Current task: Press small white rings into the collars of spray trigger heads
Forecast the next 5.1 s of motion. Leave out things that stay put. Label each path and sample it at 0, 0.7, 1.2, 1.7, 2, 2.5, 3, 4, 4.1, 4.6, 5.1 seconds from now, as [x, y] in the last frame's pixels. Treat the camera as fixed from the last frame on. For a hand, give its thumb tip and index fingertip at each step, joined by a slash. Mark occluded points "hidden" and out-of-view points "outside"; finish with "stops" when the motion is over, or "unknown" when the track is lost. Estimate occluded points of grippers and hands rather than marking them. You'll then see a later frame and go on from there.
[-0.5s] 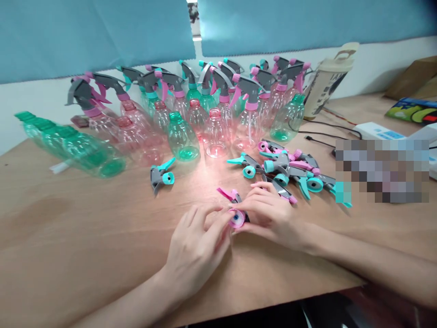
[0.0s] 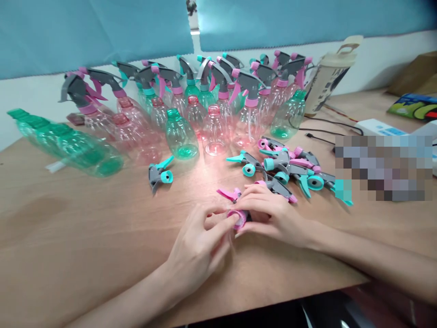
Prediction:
pink and grey spray trigger head: [238, 213] [238, 234] [242, 242] [242, 244] [241, 246] [239, 237] [241, 234] [240, 232] [241, 230] [243, 226] [240, 230]
left hand: [226, 230]/[240, 219] [228, 244]/[244, 239] [231, 248]/[248, 249] [232, 250]/[245, 254] [239, 256]/[248, 258] [232, 243]/[237, 242] [230, 231]/[243, 241] [233, 244]/[244, 240] [237, 251]/[245, 239] [239, 276]/[238, 236] [241, 291]/[240, 247]
right hand: [239, 234]/[231, 216] [245, 258]/[240, 256] [247, 262]/[240, 255] [246, 265]/[236, 255] [244, 268]/[240, 257] [244, 263]/[239, 253] [246, 265]/[239, 253] [241, 259]/[226, 232] [242, 256]/[226, 229] [244, 246]/[233, 225] [243, 253]/[229, 228]

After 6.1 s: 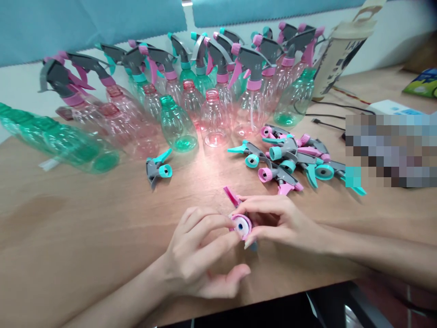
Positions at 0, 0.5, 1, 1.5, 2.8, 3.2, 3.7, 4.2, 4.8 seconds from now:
pink and grey spray trigger head: [241, 225] [242, 227] [243, 229] [242, 231] [242, 226] [242, 221] [275, 168] [300, 158] hidden
teal and grey spray trigger head: [157, 169] [157, 169] [157, 169] [157, 169] [157, 169] [157, 169] [157, 169] [168, 171] [255, 190]
left hand: [244, 262]/[243, 239] [242, 262]/[244, 244] [243, 263]/[246, 249] [245, 263]/[246, 238] [243, 258]/[243, 238] [244, 255]/[244, 233] [168, 184]/[169, 169] [172, 180]/[177, 171] [256, 210]/[251, 191]
right hand: [244, 244]/[234, 230] [245, 248]/[233, 231] [248, 252]/[234, 234] [248, 252]/[231, 234] [248, 243]/[235, 227] [245, 241]/[234, 231] [279, 187]/[271, 170] [291, 183]/[285, 169] [280, 175]/[280, 133]

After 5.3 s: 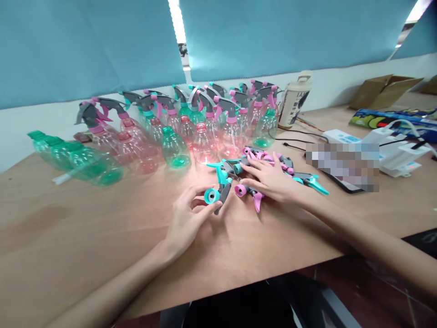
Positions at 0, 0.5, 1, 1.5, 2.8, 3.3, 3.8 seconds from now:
left hand: [221, 203]/[215, 189] [219, 204]/[213, 197] [214, 209]/[211, 196] [218, 210]/[212, 200] [212, 208]/[219, 196] [210, 207]/[219, 199] [215, 212]/[223, 200]
right hand: [244, 181]/[238, 168] [206, 221]/[205, 193] [222, 204]/[215, 195] [224, 202]/[219, 199] [223, 201]/[217, 193] [223, 203]/[219, 197] [223, 203]/[220, 199]

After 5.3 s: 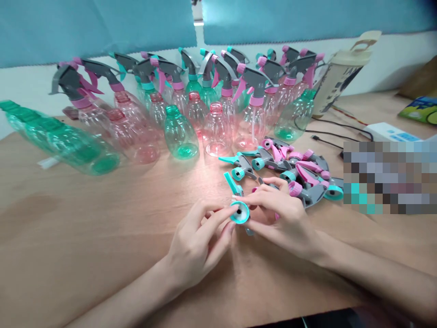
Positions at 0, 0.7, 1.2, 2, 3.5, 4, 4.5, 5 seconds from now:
left hand: [226, 225]/[241, 212] [226, 224]/[240, 207] [230, 230]/[240, 212] [231, 221]/[232, 220] [223, 219]/[234, 221] [234, 236]/[239, 226] [235, 242]/[239, 226] [239, 242]/[243, 224]
right hand: [242, 216]/[238, 205] [244, 213]/[239, 203] [242, 214]/[236, 207] [237, 219]/[233, 212] [237, 227]/[231, 214] [241, 221]/[235, 210] stops

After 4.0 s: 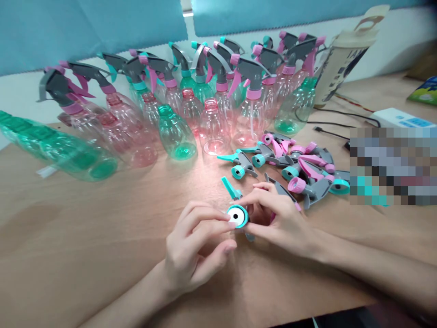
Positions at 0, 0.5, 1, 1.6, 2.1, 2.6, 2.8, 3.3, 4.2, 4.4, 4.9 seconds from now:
left hand: [235, 242]/[239, 230] [237, 246]/[240, 229] [241, 246]/[244, 227] [245, 255]/[243, 230] [237, 244]/[235, 224] [241, 243]/[237, 220] [246, 250]/[245, 225] [235, 235]/[237, 216] [232, 235]/[240, 230] [229, 225]/[233, 220] [232, 237]/[240, 230]

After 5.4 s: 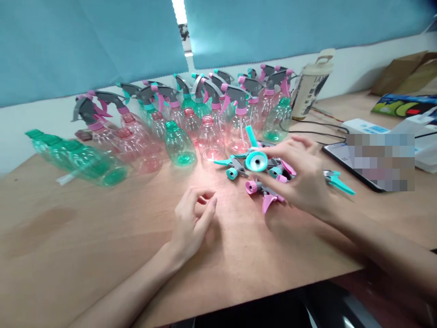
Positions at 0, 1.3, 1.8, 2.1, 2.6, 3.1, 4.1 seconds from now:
teal and grey spray trigger head: [234, 167] [233, 169] [218, 188] [218, 194] [235, 171] [236, 166] [236, 166]
teal and grey spray trigger head: [330, 179] [330, 179] [330, 179] [330, 179] [324, 182] [327, 199] [247, 193]
left hand: [212, 199]/[213, 198] [237, 181]/[230, 170] [220, 197]/[218, 187] [219, 207]/[219, 197] [236, 179]/[238, 169] [283, 222]/[283, 191] [231, 199]/[231, 192]
right hand: [254, 173]/[252, 158] [244, 197]/[239, 160] [242, 191]/[247, 162] [275, 169]/[276, 149] [318, 183]/[307, 166] [320, 205]/[311, 187] [243, 200]/[240, 190]

